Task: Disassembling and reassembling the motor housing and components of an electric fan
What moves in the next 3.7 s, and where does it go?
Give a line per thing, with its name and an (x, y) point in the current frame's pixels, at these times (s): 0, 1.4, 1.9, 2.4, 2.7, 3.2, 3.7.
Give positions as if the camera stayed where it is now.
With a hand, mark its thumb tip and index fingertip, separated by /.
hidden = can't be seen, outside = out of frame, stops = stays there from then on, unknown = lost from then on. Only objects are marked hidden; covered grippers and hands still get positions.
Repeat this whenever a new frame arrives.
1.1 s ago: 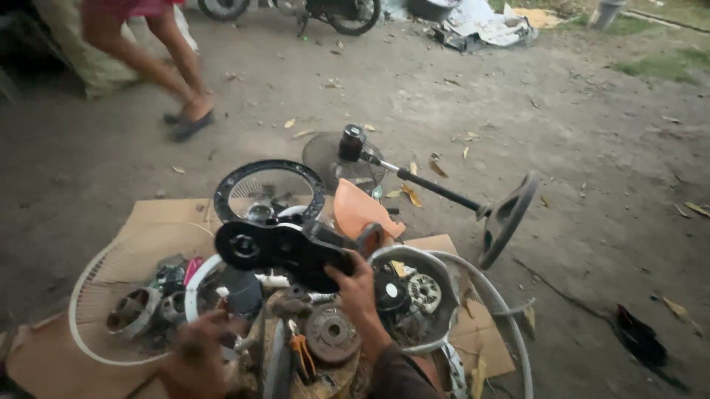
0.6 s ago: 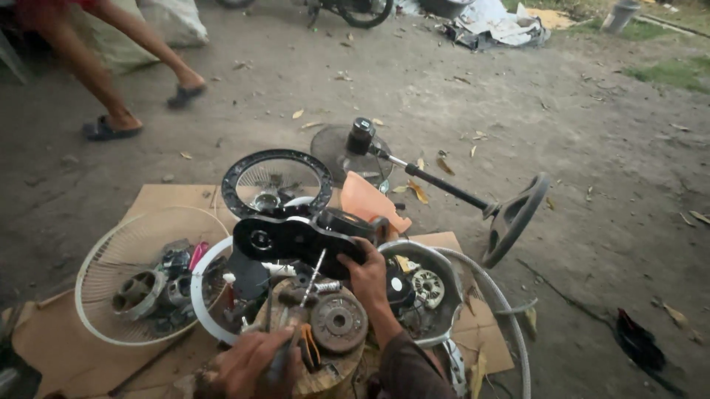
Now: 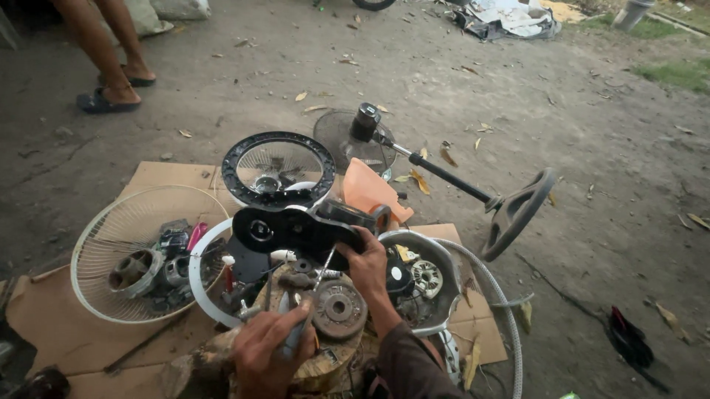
black plastic fan housing: (297, 233) (304, 232) (308, 233) (318, 248) (307, 237) (311, 243) (313, 232)
left hand: (311, 328)/(305, 309) (308, 340)/(314, 310) (302, 321)/(304, 297) (300, 307)/(303, 288) (303, 320)/(304, 304) (313, 333)/(312, 314) (310, 328)/(296, 320)
right hand: (340, 249)/(346, 230) (345, 246)/(351, 227) (345, 250)/(352, 229) (352, 262)/(359, 243) (343, 252)/(349, 235) (349, 255)/(354, 237) (349, 252)/(356, 235)

